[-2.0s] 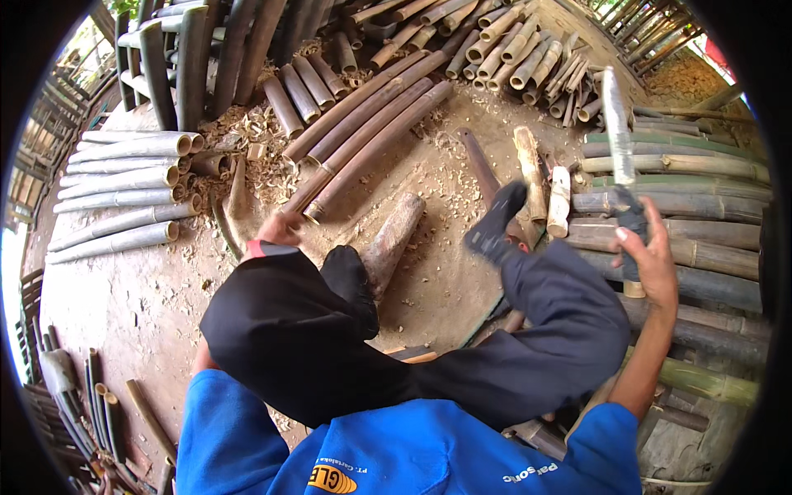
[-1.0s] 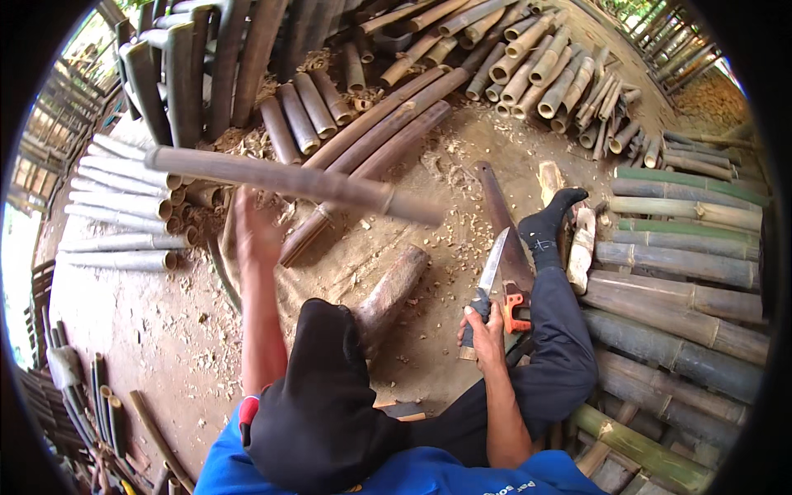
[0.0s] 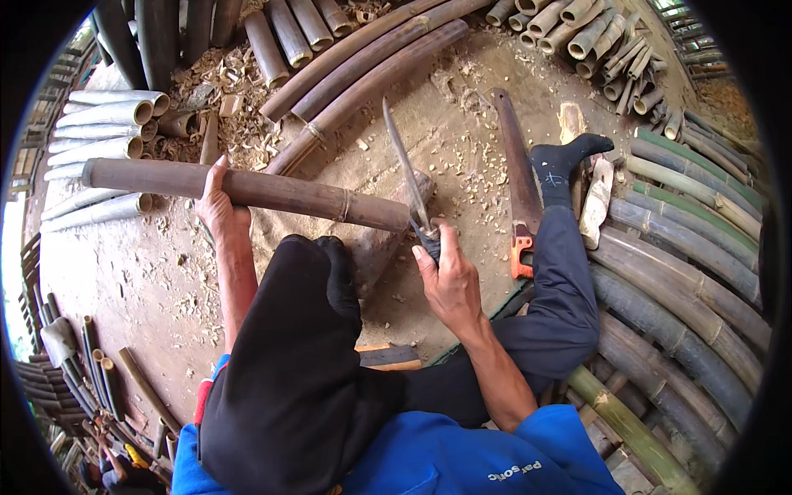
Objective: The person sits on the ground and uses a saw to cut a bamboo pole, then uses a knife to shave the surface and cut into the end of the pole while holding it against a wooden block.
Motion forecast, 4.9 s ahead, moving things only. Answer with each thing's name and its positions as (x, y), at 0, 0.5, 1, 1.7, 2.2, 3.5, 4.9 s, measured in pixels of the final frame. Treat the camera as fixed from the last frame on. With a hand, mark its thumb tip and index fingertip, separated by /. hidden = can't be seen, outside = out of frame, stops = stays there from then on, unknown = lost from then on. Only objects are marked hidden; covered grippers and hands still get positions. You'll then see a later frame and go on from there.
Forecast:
brown bamboo pole with pale stripes: (254, 189) (243, 180) (242, 172) (241, 191) (239, 186) (241, 181) (232, 182)
large knife with dark wrapped handle: (416, 198) (416, 193) (413, 211) (420, 191) (424, 209) (411, 215) (408, 203)
left hand: (221, 159)/(214, 161) (219, 149)/(211, 150) (223, 148)/(211, 138) (210, 157)/(208, 160) (211, 163)/(204, 150) (203, 154)/(198, 144) (201, 146)/(192, 146)
right hand: (419, 250)/(436, 224) (414, 249)/(437, 231) (415, 245)/(431, 234) (411, 242)/(434, 232) (413, 246)/(431, 236) (414, 251)/(432, 244) (406, 253)/(425, 243)

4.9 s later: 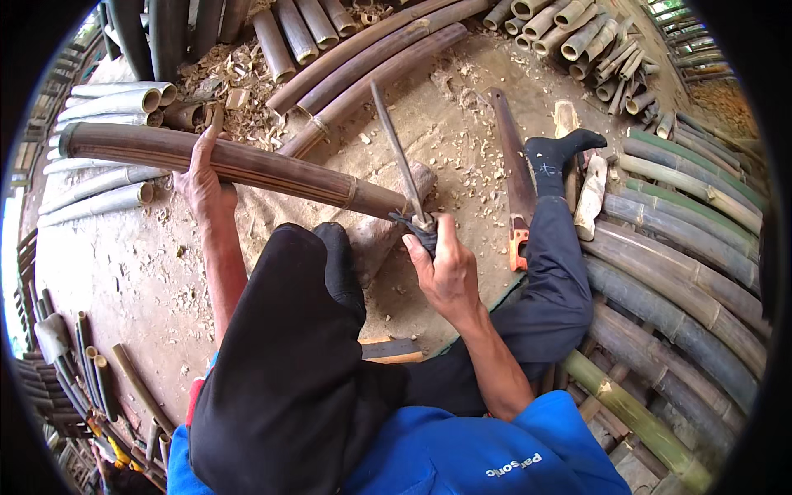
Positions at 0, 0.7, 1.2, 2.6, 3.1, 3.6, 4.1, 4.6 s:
large knife with dark wrapped handle: (412, 189) (410, 199) (416, 190) (419, 192) (417, 212) (411, 206) (415, 211) (404, 207)
left hand: (210, 129)/(199, 131) (211, 142)/(200, 122) (202, 141)/(199, 142) (209, 138)/(203, 133) (210, 148)/(198, 141) (205, 144)/(193, 141) (228, 159)/(216, 136) (48, 208)/(56, 161)

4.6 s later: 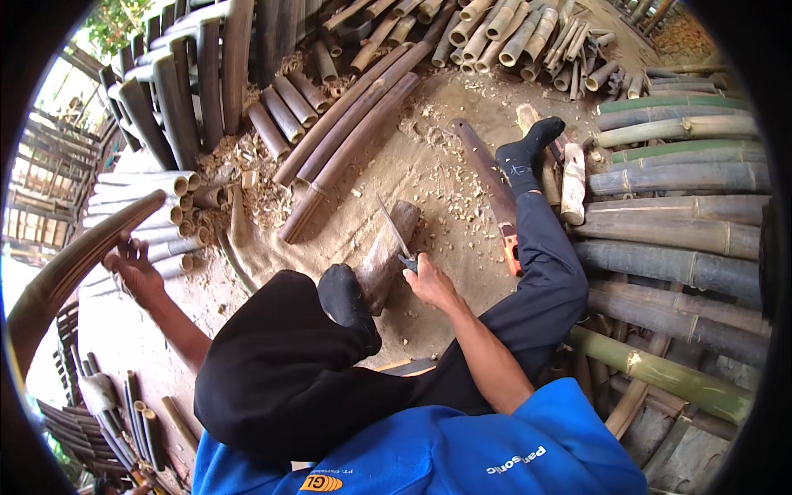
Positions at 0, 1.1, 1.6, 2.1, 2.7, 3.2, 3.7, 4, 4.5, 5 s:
brown bamboo pole with pale stripes: (69, 265) (275, 230) (282, 212) (273, 199) (258, 224) (268, 232) (265, 222) (262, 222) (260, 228) (247, 236)
large knife with dark wrapped handle: (402, 245) (397, 218) (414, 229) (421, 238) (420, 231) (419, 235) stops
left hand: (111, 259)/(113, 228) (243, 203)/(233, 210) (252, 186)/(238, 193) (254, 174)/(244, 175) (244, 199)/(236, 207) (242, 212)/(239, 215) (243, 206)/(240, 202) (243, 209)/(239, 204) (237, 216)/(232, 214) (240, 214)/(230, 221)
right hand: (406, 270)/(422, 265) (408, 256)/(417, 231) (414, 258)/(426, 251) (423, 257)/(436, 252) (417, 260)/(430, 251) (417, 256)/(429, 245) (420, 260)/(433, 253) (419, 260)/(435, 255) (423, 262)/(436, 256) (415, 263)/(431, 257)

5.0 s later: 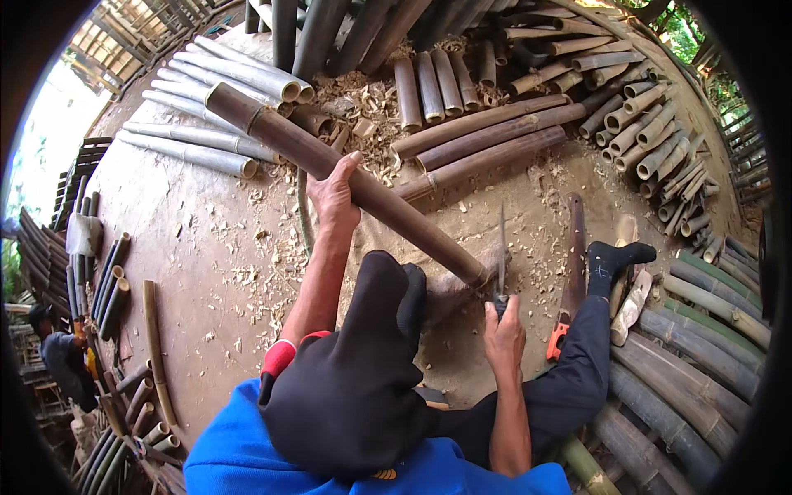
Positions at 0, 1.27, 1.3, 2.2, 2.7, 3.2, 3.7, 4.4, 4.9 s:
brown bamboo pole with pale stripes: (348, 179) (370, 180) (357, 184) (353, 187) (354, 191) (356, 184) (361, 189) (348, 199) (346, 202)
large knife with dark wrapped handle: (501, 278) (503, 276) (495, 274) (500, 262) (514, 263) (499, 281) (494, 282) (495, 262) (505, 260)
left hand: (356, 154)/(337, 152) (351, 148)/(344, 144) (347, 148)/(338, 144) (338, 160)/(333, 149) (340, 156)/(331, 154) (346, 152)/(336, 149) (341, 161)/(334, 150) (329, 170)/(324, 159) (322, 168)/(317, 159)

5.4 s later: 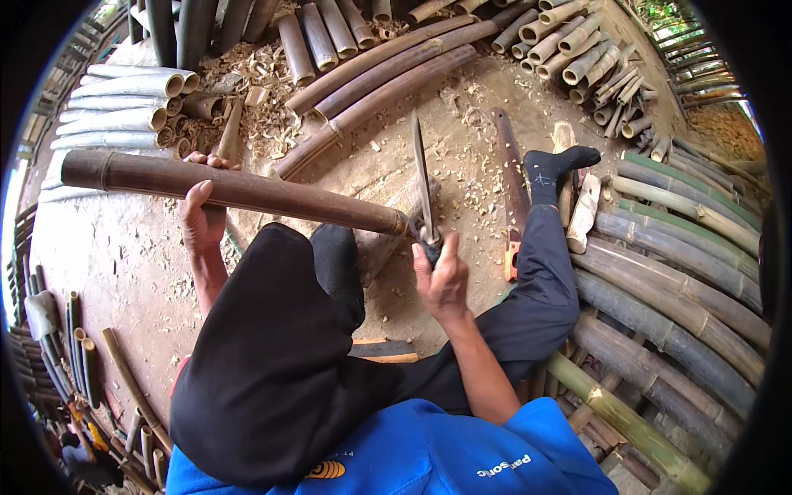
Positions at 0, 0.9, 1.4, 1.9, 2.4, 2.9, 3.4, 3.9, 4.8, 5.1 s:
brown bamboo pole with pale stripes: (238, 189) (225, 191) (215, 185) (231, 184) (225, 188) (222, 198) (218, 195) (222, 198) (215, 177) (232, 175)
large knife with dark wrapped handle: (426, 205) (413, 194) (410, 192) (421, 221) (409, 212) (414, 229) (419, 211) (412, 216) (424, 222) (447, 209)
left hand: (207, 183)/(200, 156) (232, 180)/(197, 146) (239, 179)/(205, 142) (243, 174)/(208, 136) (236, 205)/(214, 148) (244, 202)/(219, 144) (226, 213)/(201, 157) (229, 201)/(206, 154) (243, 156)/(221, 140) (207, 159)/(212, 149)
right hand: (412, 245)/(430, 239) (416, 236)/(433, 228) (410, 242)/(428, 234) (412, 252)/(431, 247) (411, 249)/(428, 242) (418, 250)/(436, 245) (417, 246)/(435, 241) (413, 250)/(430, 247) (417, 245)/(433, 244) (430, 236)/(435, 232)

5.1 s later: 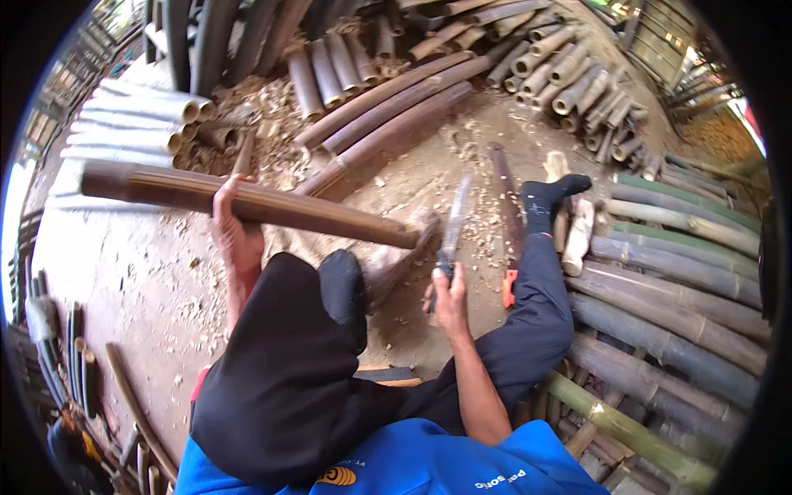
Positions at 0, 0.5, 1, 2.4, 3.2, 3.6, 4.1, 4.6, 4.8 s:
brown bamboo pole with pale stripes: (251, 203) (309, 243) (322, 234) (326, 250) (320, 254) (324, 249) stops
large knife with dark wrapped handle: (449, 244) (460, 260) (447, 264) (398, 270) (437, 256) (448, 257) (444, 253) (431, 256) (454, 249)
left hand: (229, 185)/(234, 176) (286, 233)/(282, 248) (289, 246)/(292, 223) (288, 251)/(290, 232) (279, 256)/(285, 233) (291, 262)/(291, 239) (293, 257)/(292, 239) stops
right hand: (433, 269)/(438, 266) (454, 273)/(453, 271) (448, 275)/(438, 283) (411, 281)/(408, 287) (431, 276)/(425, 279) (438, 274)/(431, 279) (451, 254)/(440, 267) (441, 258)/(430, 271) (449, 253)/(436, 265)

